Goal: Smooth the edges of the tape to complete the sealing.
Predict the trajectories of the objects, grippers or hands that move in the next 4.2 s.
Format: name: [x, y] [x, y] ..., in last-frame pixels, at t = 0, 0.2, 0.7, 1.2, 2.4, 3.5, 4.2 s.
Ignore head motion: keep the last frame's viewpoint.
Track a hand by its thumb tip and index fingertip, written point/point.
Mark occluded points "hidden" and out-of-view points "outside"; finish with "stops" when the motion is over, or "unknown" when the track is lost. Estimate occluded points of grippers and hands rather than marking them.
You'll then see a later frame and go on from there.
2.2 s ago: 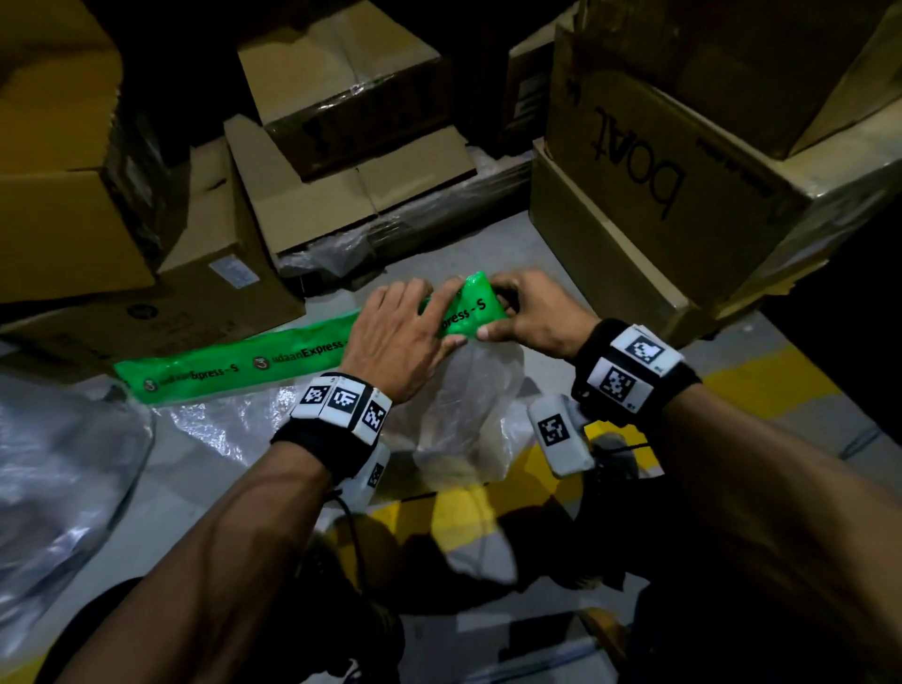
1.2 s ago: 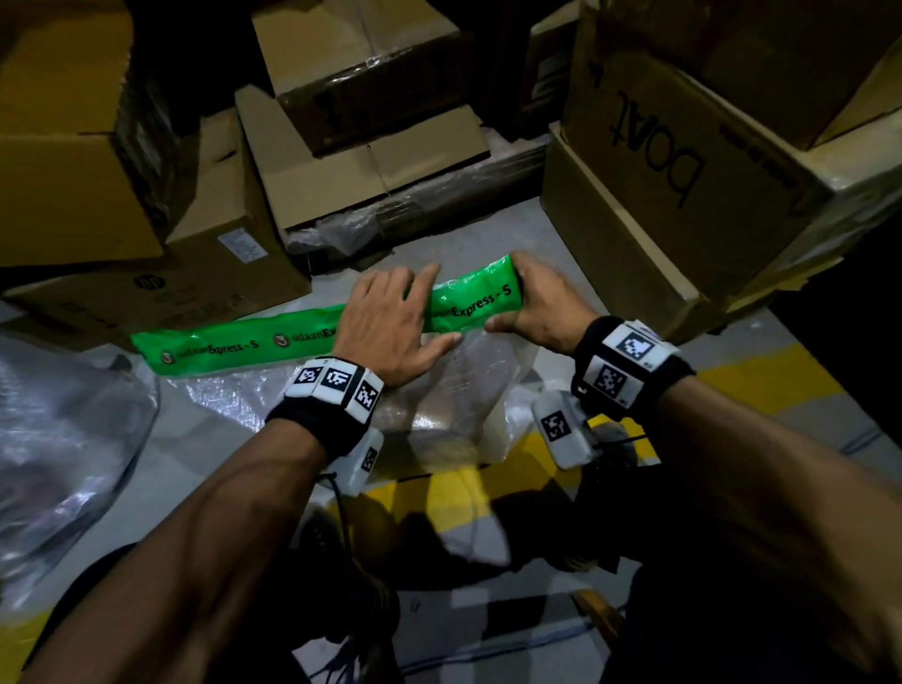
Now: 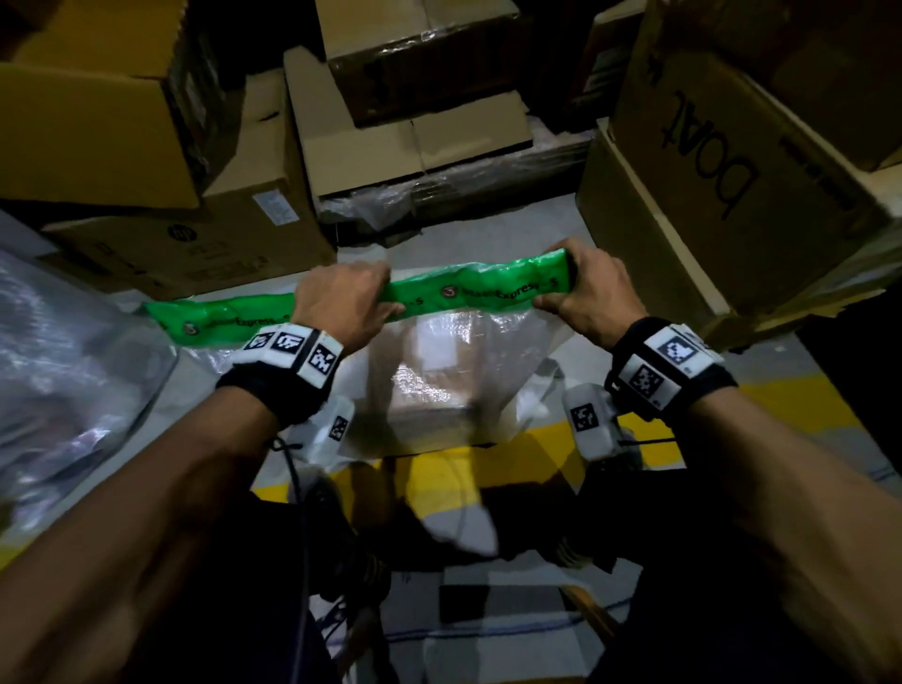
box in clear plastic bag with green tape: [416, 360] [397, 359] [322, 376] [297, 386] [347, 377] [376, 364] [360, 370]
left hand: [405, 301]/[380, 288] [337, 309]/[319, 289] [166, 338]/[108, 280] [196, 336]/[176, 314] [204, 314]/[195, 301] [305, 302]/[322, 293] [347, 307]/[361, 295]
right hand: [535, 302]/[544, 260] [529, 289]/[540, 227] [316, 322]/[315, 279] [222, 338]/[224, 316] [407, 321]/[415, 309] [481, 301]/[492, 295] [394, 304]/[409, 295]

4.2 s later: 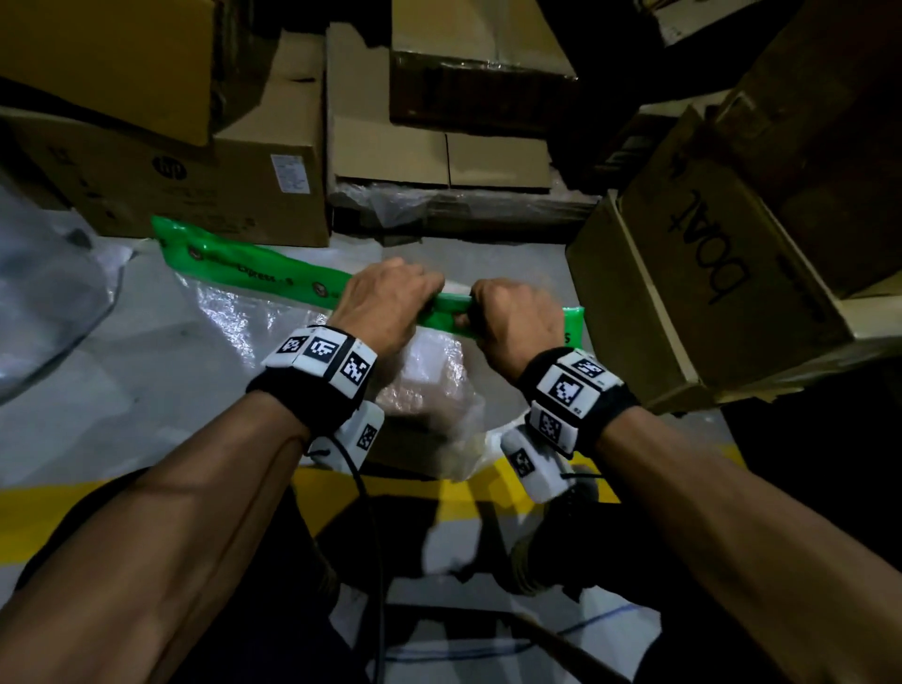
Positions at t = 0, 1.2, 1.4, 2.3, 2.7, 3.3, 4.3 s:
box in clear plastic bag with green tape: [413, 369] [422, 371] [420, 372] [418, 357] [434, 368] [497, 403] [474, 365]
left hand: [414, 303]/[432, 294] [428, 305]/[444, 297] [431, 307]/[447, 301] [406, 289]/[416, 282] [395, 282]/[377, 267] [423, 305]/[377, 305] [427, 287]/[439, 277]
right hand: [467, 312]/[481, 306] [544, 345]/[550, 339] [567, 350]/[566, 343] [564, 339]/[559, 318] [576, 375]/[573, 338] [578, 407]/[583, 410] [549, 299]/[557, 297]

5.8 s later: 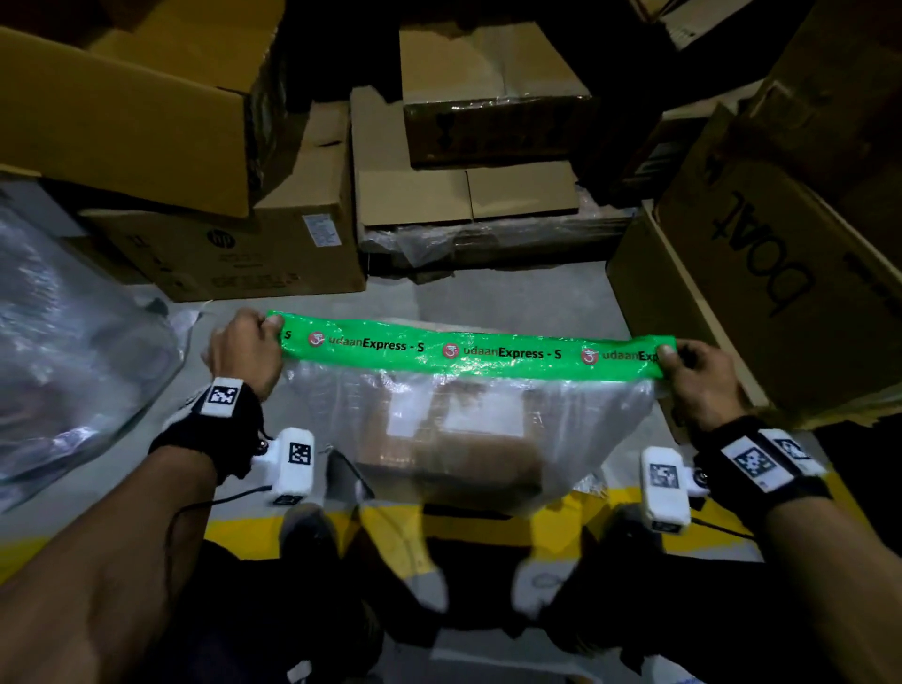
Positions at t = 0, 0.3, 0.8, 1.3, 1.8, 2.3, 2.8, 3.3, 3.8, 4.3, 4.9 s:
left hand: [270, 317]/[265, 335] [276, 320]/[264, 344] [266, 322]/[267, 325] [265, 321]/[263, 326] [263, 321]/[263, 331] [298, 340]/[262, 325] [386, 351]/[361, 293] [351, 353]/[347, 305] [356, 354]/[339, 315] [345, 349]/[315, 318] [317, 348]/[294, 309]
right hand: [664, 346]/[661, 345] [654, 346]/[656, 354] [658, 351]/[657, 346] [638, 368]/[648, 354] [640, 358]/[652, 345] [646, 349]/[652, 342] stops

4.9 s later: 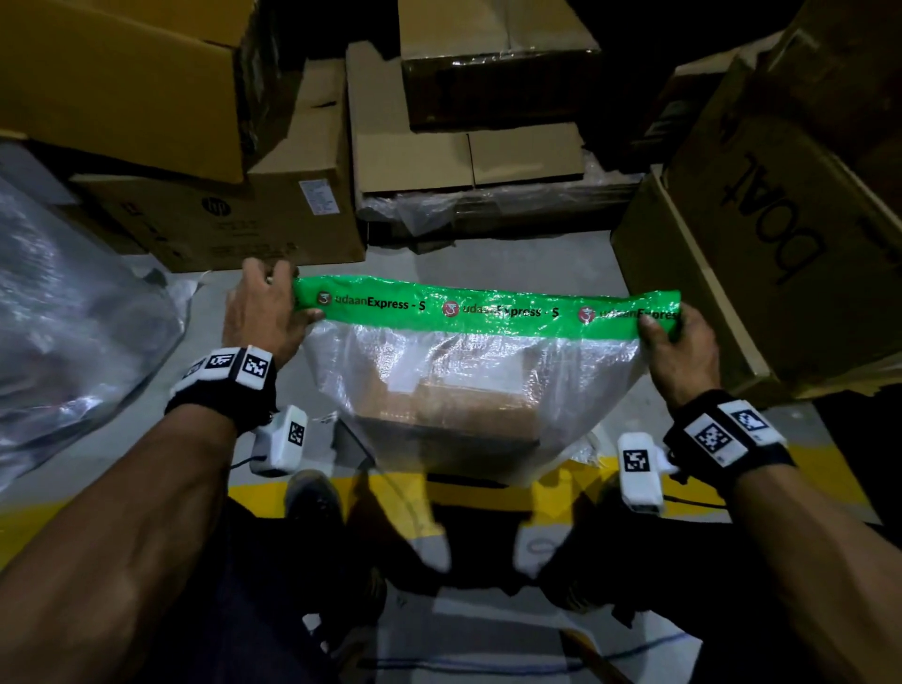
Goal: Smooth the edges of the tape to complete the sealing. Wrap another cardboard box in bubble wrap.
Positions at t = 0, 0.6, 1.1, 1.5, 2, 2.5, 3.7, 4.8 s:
box in clear plastic bag with green tape: [458, 381] [459, 378] [468, 379] [455, 398] [458, 417] [499, 297] [588, 101] outside
left hand: [315, 314]/[290, 276] [297, 322]/[287, 271] [419, 293]/[415, 268] [405, 318]/[396, 308] [363, 326]/[384, 304] [427, 218]/[443, 203] [526, 89]/[530, 100] outside
right hand: [647, 313]/[655, 306] [650, 313]/[662, 302] [588, 304]/[613, 254] [524, 353]/[530, 331] [555, 334]/[544, 330] [607, 228]/[599, 228] [660, 95]/[646, 96] outside

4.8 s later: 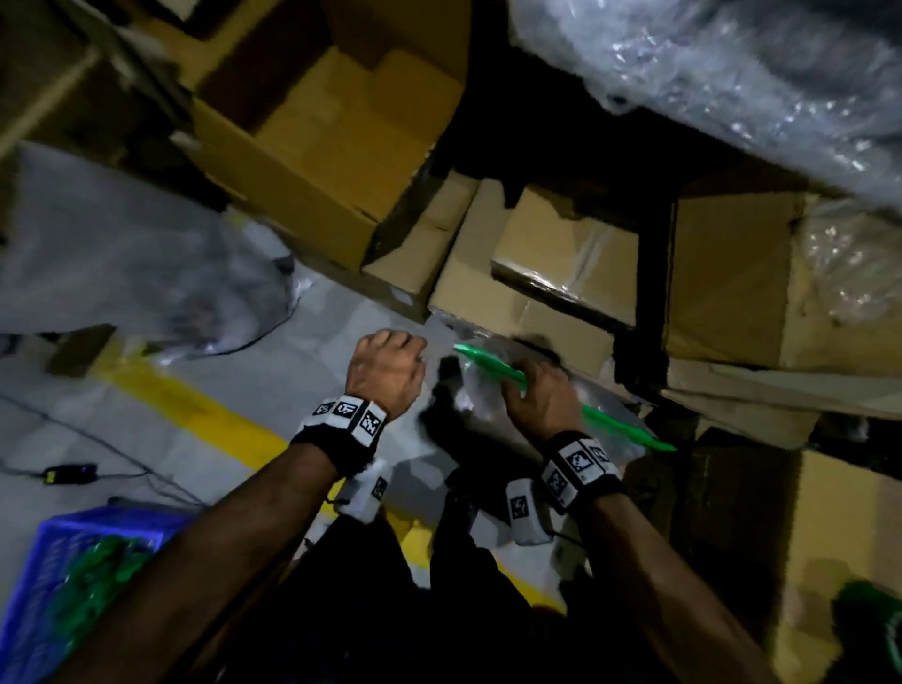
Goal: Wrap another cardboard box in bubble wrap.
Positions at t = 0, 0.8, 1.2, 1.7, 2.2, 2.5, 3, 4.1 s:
left hand: [429, 362]/[423, 356] [87, 289]/[91, 284] outside outside outside outside outside outside
right hand: [509, 381]/[516, 381] [158, 256]/[201, 255] [59, 175]/[63, 170] [7, 173]/[2, 172] [13, 120]/[46, 130] [58, 87]/[87, 95] outside [84, 111]/[91, 112]

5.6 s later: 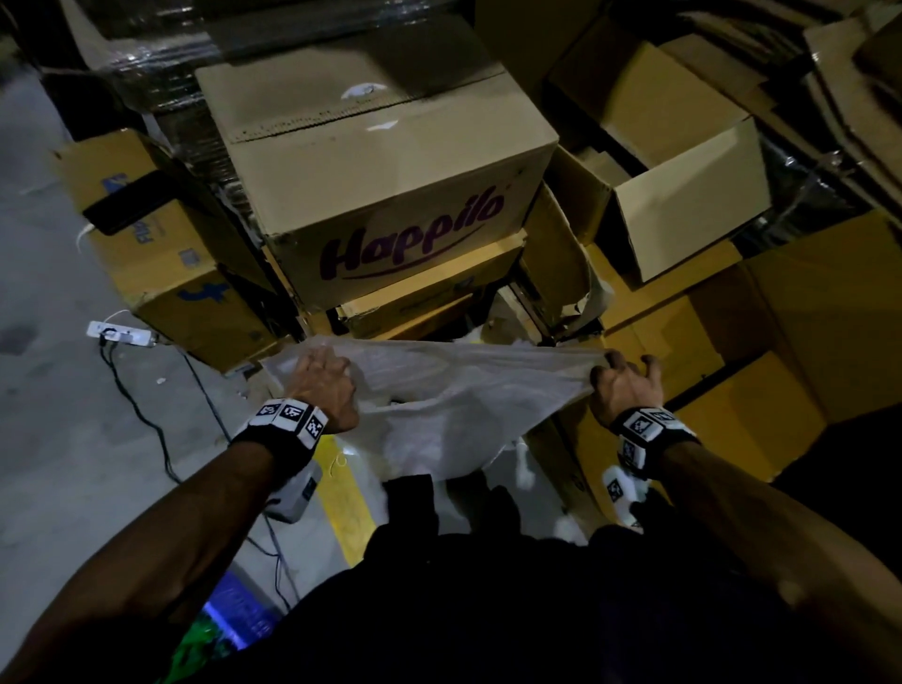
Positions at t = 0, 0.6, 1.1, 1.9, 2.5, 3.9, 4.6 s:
untaped translucent plastic bag with contents: [440, 402] [463, 397] [459, 407] [501, 405] [529, 453] outside outside
left hand: [352, 408]/[349, 381] [425, 360]/[431, 352] [421, 369]/[429, 360] [440, 363]/[456, 349] [514, 381]/[521, 391] outside outside
right hand: [599, 393]/[596, 379] [603, 398]/[597, 379] [519, 389]/[521, 379] [567, 362]/[568, 382] [648, 507]/[633, 492] outside outside

